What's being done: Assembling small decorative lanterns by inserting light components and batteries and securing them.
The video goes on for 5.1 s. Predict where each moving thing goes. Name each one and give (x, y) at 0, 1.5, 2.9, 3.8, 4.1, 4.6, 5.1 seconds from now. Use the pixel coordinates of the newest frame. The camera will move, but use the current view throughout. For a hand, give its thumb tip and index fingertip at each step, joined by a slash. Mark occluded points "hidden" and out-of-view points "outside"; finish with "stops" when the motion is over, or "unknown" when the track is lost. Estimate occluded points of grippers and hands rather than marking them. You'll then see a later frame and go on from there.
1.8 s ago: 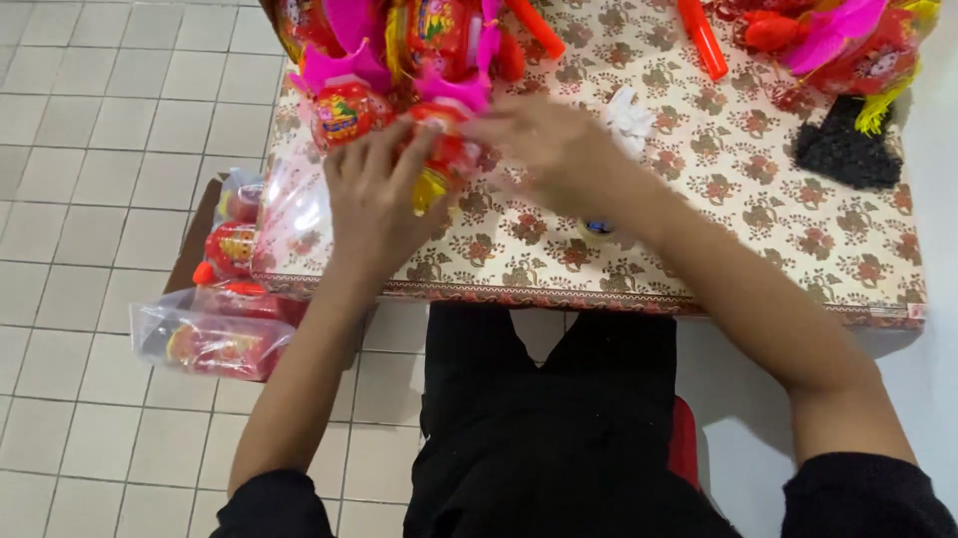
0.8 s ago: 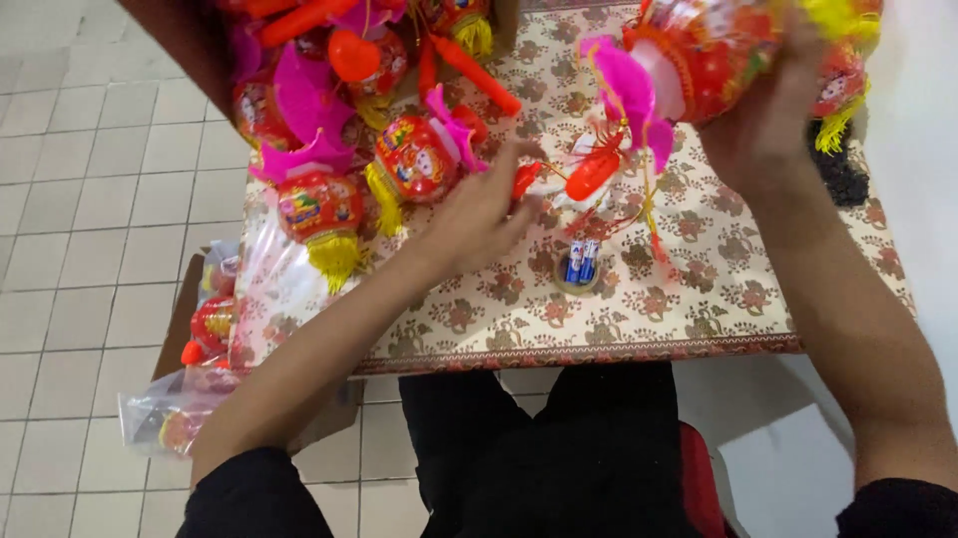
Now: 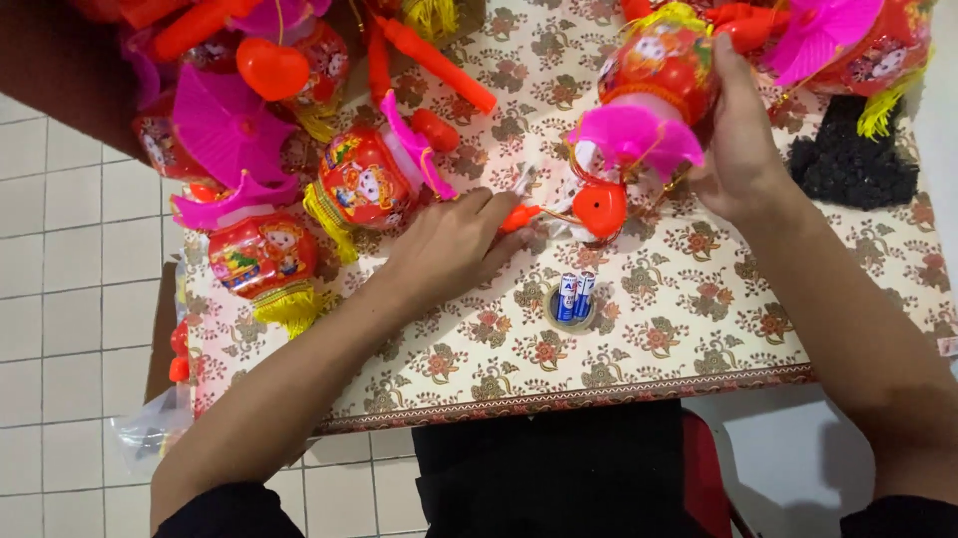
red lantern with pink roof and yellow tassel: (656, 87) (604, 105) stops
orange lantern handle tube: (509, 221) (512, 233) (515, 237) (520, 248) (521, 242) (523, 244) (525, 253)
orange handle cap: (528, 212) (544, 220) (557, 230) (557, 234) (559, 233) stops
left hand: (531, 235)/(513, 210) (530, 240)/(525, 208) (531, 246)/(516, 222) (541, 258)/(526, 226) (536, 250)/(528, 218) (542, 255)/(528, 222) (545, 269)/(529, 230)
right hand: (728, 38)/(652, 67) (577, 212)/(572, 194) (551, 242)/(561, 224) (555, 242)/(561, 225) (557, 238)/(564, 225) (557, 237)/(559, 225) (561, 234)/(567, 234)

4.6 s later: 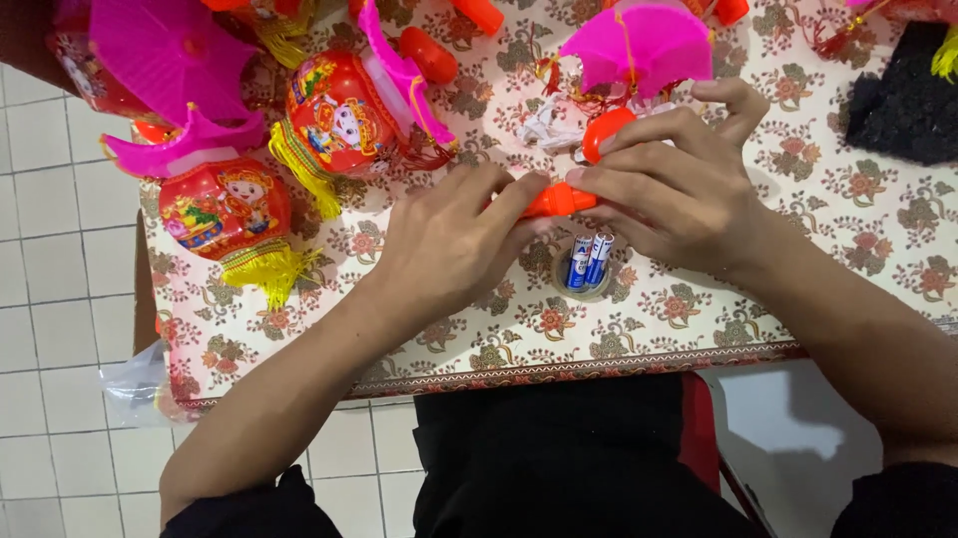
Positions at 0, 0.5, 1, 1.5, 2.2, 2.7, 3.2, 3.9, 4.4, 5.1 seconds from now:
orange lantern handle tube: (530, 205) (531, 216) (512, 198) (507, 199) (510, 201) (525, 219) (537, 233) (542, 231) (544, 237) (497, 224)
orange handle cap: (576, 197) (579, 202) (611, 141) (627, 136) (469, 151) (469, 151) (469, 151) (469, 151) (469, 151) (484, 171)
blue and white AA battery: (578, 262) (578, 262) (578, 262) (578, 262) (577, 259) (619, 201) (583, 233) hidden hidden hidden
blue and white AA battery: (597, 260) (597, 260) (597, 260) (597, 260) (596, 253) (620, 238) (587, 261) (610, 231) (586, 242) (515, 219)
left hand: (551, 218)/(536, 178) (554, 233)/(537, 187) (531, 210)/(528, 166) (536, 204)/(531, 167) (525, 206)/(533, 178) (532, 229)/(553, 191) (555, 245)/(560, 214) (552, 244)/(558, 219) (569, 258)/(575, 218) (536, 229)/(516, 227)
right hand: (571, 198)/(574, 183) (577, 194)/(583, 193) (598, 167)/(625, 124) (617, 140)/(642, 105) (573, 274)/(570, 231) (626, 229)/(638, 200) (584, 258)/(605, 238) (605, 278)/(653, 239) (584, 267)/(603, 253) (492, 206)/(485, 158)

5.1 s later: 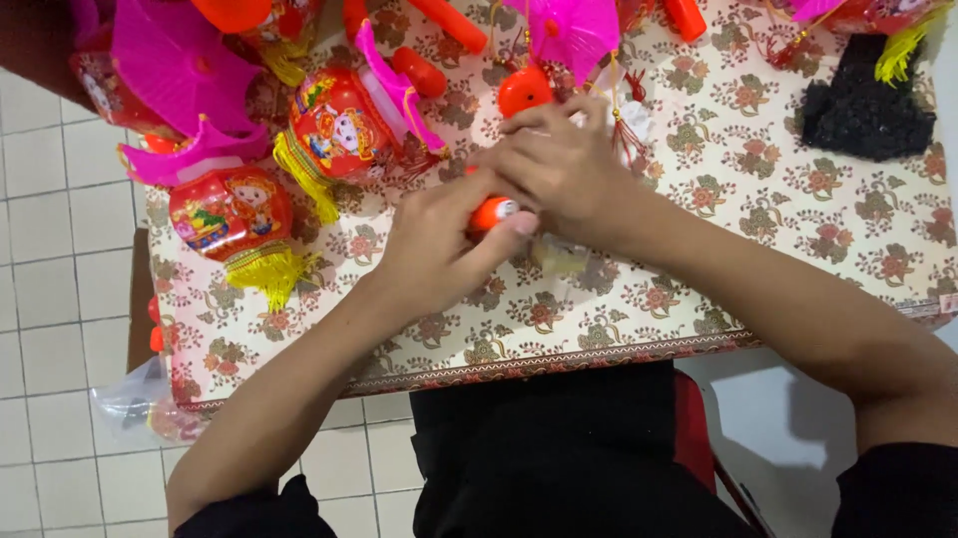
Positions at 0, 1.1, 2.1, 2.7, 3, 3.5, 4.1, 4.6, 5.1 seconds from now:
orange lantern handle tube: (489, 215) (519, 205) (500, 204) (524, 191) (522, 193) (506, 199) stops
orange handle cap: (476, 170) (548, 198) (557, 190) (569, 179) (570, 179) (565, 183) stops
left hand: (525, 216)/(507, 219) (521, 223)/(532, 170) (533, 220)/(525, 178) (520, 214)/(532, 167) (527, 210)/(534, 172) (525, 210)/(508, 183) (533, 211)/(505, 178) (532, 213)/(497, 188) (532, 214)/(501, 188)
right hand: (484, 204)/(477, 159) (543, 214)/(541, 188) (564, 194)/(555, 183) (578, 187)/(564, 179) (577, 188)/(568, 174) (571, 193)/(559, 176) (568, 189)/(559, 173) (562, 189)/(554, 175) (556, 191)/(552, 178)

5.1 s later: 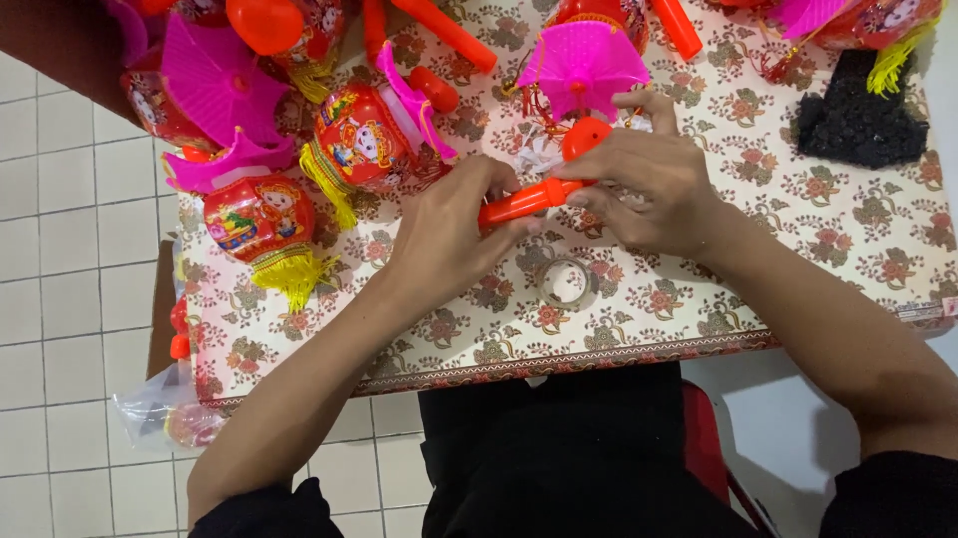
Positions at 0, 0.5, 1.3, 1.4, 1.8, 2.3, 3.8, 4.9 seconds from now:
red lantern with pink roof and yellow tassel: (588, 51) (588, 51) (588, 51) (590, 55) (566, 108) (621, 79) (640, 43) (593, 59)
orange lantern handle tube: (512, 206) (511, 207) (507, 194) (508, 163) (461, 137) (436, 125) (488, 166) (521, 202)
orange handle cap: (563, 190) (559, 198) (557, 186) (563, 143) (496, 110) (447, 84) (521, 142) (552, 195)
left hand: (538, 219)/(509, 195) (524, 216)/(499, 200) (525, 194)/(518, 167) (499, 173)/(490, 145) (453, 169)/(469, 128) (440, 146)/(457, 135) (492, 173)/(500, 161) (540, 218)/(524, 187)
right hand: (560, 196)/(557, 185) (560, 201)/(551, 190) (565, 193)/(560, 171) (608, 161)/(597, 120) (572, 170)/(582, 49) (654, 109)/(661, 41) (611, 77)/outside (542, 213)/(558, 180)

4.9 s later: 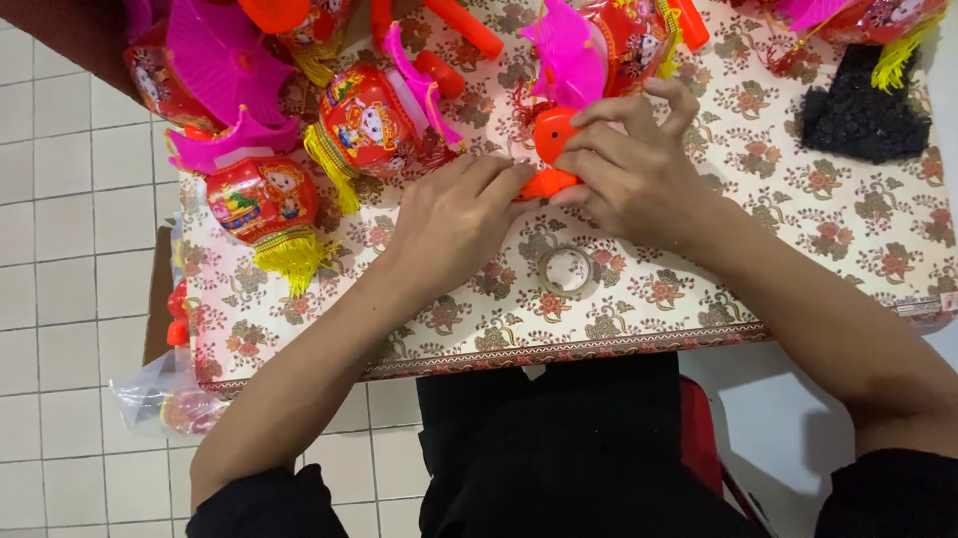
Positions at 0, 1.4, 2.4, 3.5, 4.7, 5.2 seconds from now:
orange lantern handle tube: (527, 188) (516, 196) (524, 188) (514, 184) (505, 170) (488, 175)
orange handle cap: (558, 182) (552, 189) (552, 186) (548, 201) stops
blue and white AA battery: hidden hidden hidden (546, 173) (571, 267) (565, 263)
left hand: (546, 204)/(531, 173) (544, 223)/(521, 174) (541, 207)/(517, 187) (534, 195)/(526, 169) (522, 176)/(518, 152) (528, 168)/(555, 179)
right hand: (548, 199)/(564, 167) (542, 201)/(561, 173) (549, 165)/(572, 187) (533, 213)/(557, 174) (565, 246)/(566, 234) (558, 218)/(550, 201)

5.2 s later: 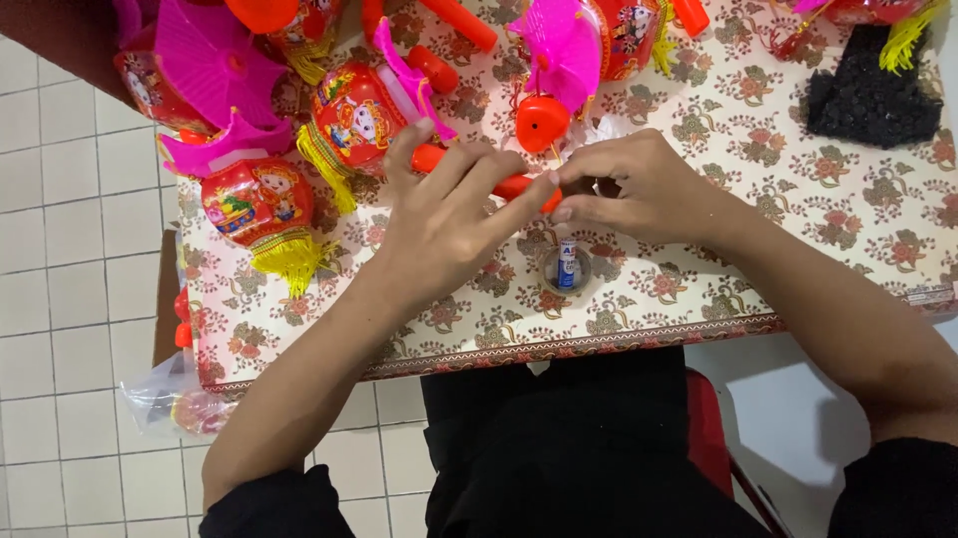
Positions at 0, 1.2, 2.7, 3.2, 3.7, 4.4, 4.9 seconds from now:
orange lantern handle tube: (482, 175) (501, 159) (517, 176) (513, 187) (512, 183) (521, 175) (516, 176)
orange handle cap: (551, 202) (551, 202) (561, 173) (563, 181) (566, 175) stops
left hand: (523, 167)/(550, 177) (497, 155)/(497, 140) (519, 177)/(515, 164) (543, 199)/(513, 170) (544, 202)/(502, 168) (524, 184)/(509, 171) (524, 184)/(508, 166)
right hand: (555, 216)/(547, 199) (596, 254)/(584, 243) (556, 186)/(561, 163) (555, 190)/(554, 166) (565, 170)/(558, 163) (563, 155)/(561, 153) (563, 158)/(561, 155)

